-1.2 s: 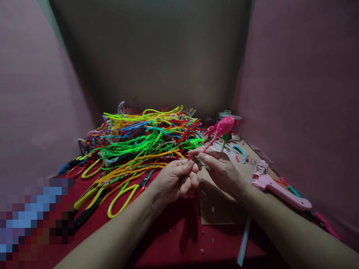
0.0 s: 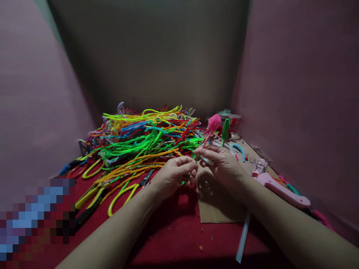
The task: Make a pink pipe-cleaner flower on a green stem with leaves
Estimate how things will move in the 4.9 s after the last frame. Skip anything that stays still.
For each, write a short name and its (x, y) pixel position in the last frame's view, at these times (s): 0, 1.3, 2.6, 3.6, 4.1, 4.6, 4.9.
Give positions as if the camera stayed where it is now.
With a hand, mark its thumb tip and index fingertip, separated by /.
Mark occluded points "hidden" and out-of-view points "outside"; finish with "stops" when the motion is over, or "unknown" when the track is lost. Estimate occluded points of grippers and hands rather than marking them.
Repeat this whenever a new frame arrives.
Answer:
pink pipe-cleaner flower on stem: (209, 135) (213, 133) (203, 140) (200, 138) (201, 141) stops
long green pipe-cleaner leaf: (194, 158) (194, 160) (192, 146) (194, 140) (195, 141) stops
left hand: (196, 160)/(197, 169) (193, 173)/(190, 174) (196, 163)/(191, 156) (200, 160)/(198, 164) (197, 160)/(194, 168) (196, 164)/(200, 162) (195, 165)/(196, 165)
right hand: (199, 152)/(198, 151) (204, 145)/(202, 151) (196, 156)/(197, 164) (196, 156)/(194, 160) (194, 158)/(191, 161) (193, 166)/(187, 162) (193, 165)/(187, 163)

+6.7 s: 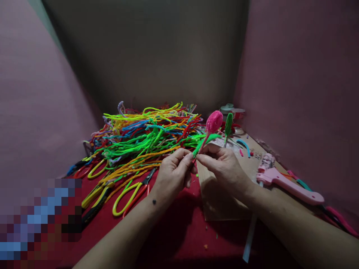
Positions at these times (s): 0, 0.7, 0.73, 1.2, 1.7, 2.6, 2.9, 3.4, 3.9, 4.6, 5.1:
long green pipe-cleaner leaf: (203, 143) (197, 139) (197, 139) (197, 142) (201, 138) (208, 137) (208, 137) (212, 138) (218, 145) (214, 136) (217, 138)
left hand: (196, 156)/(195, 164) (194, 157)/(193, 160) (193, 156)/(192, 160) (194, 160)/(195, 163) (199, 164)/(199, 166) (196, 161)/(195, 161) (196, 160)/(194, 161) (197, 166)/(194, 166) (199, 179)/(194, 182) (194, 162)/(197, 167) (197, 165)/(192, 179)
right hand: (199, 156)/(198, 162) (196, 157)/(194, 161) (196, 157)/(194, 160) (194, 159)/(193, 162) (194, 158)/(190, 156) (195, 158)/(194, 153) (198, 163)/(194, 152) (200, 161)/(198, 154) (198, 169)/(193, 166) (195, 157)/(191, 153) (200, 162)/(192, 152)

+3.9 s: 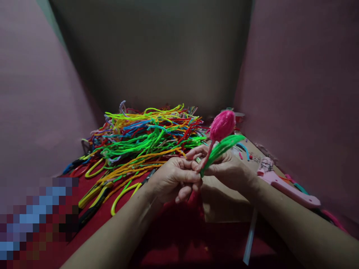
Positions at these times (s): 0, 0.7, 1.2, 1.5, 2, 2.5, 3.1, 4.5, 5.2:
pink pipe-cleaner flower on stem: (213, 143) (207, 134) (212, 137) (217, 146) (218, 146) (222, 143) (220, 133) (215, 138) (224, 152)
long green pipe-cleaner leaf: (222, 147) (218, 138) (221, 140) (226, 152) (227, 156) (222, 155) (216, 148) (207, 136) (213, 149)
left hand: (202, 180)/(197, 183) (196, 163)/(200, 169) (200, 166)/(195, 180) (205, 175)/(200, 190) (205, 175)/(206, 184) (210, 180)/(205, 195) (206, 170)/(200, 183) (197, 164)/(202, 164) (203, 183)/(195, 189)
right hand: (202, 170)/(197, 167) (198, 158)/(194, 154) (204, 163)/(196, 153) (207, 173)/(201, 165) (206, 170)/(203, 166) (207, 179)/(204, 172) (203, 167)/(201, 159) (199, 159)/(199, 159) (205, 180)/(197, 175)

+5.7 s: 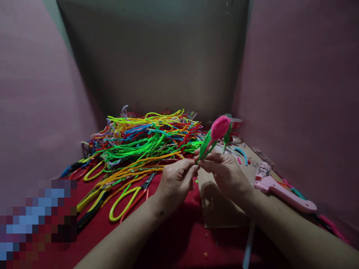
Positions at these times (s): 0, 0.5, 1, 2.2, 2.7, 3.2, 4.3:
pink pipe-cleaner flower on stem: (213, 140) (217, 142) (211, 141) (214, 130) (214, 140) (208, 139) (209, 144)
long green pipe-cleaner leaf: (205, 143) (209, 151) (219, 142) (211, 139) (209, 143) (204, 140) (202, 151)
left hand: (198, 168)/(200, 174) (201, 170)/(195, 183) (200, 168)/(201, 173) (198, 168)/(194, 178) (199, 168)/(197, 176) (201, 170)/(196, 180) (200, 179)/(199, 186)
right hand: (199, 162)/(198, 158) (203, 169)/(196, 160) (199, 163)/(197, 162) (200, 164)/(198, 163) (198, 164)/(195, 161) (200, 166)/(196, 161) (198, 173)/(193, 170)

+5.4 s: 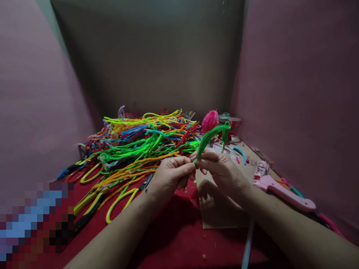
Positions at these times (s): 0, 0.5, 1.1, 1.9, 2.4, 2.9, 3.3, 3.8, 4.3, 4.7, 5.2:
pink pipe-cleaner flower on stem: (205, 131) (206, 128) (210, 129) (209, 137) (210, 134) (205, 132) (206, 128) (204, 125) (213, 135) (208, 136) (208, 134)
right hand: (195, 163)/(196, 167) (195, 168)/(197, 171) (196, 162)/(197, 169) (195, 161)/(195, 166) (196, 166)/(195, 170) (194, 162)/(189, 160) (196, 163)/(195, 169) (195, 164)/(193, 163) (196, 163)/(196, 164) (196, 164)/(196, 167) (195, 165)/(193, 162)

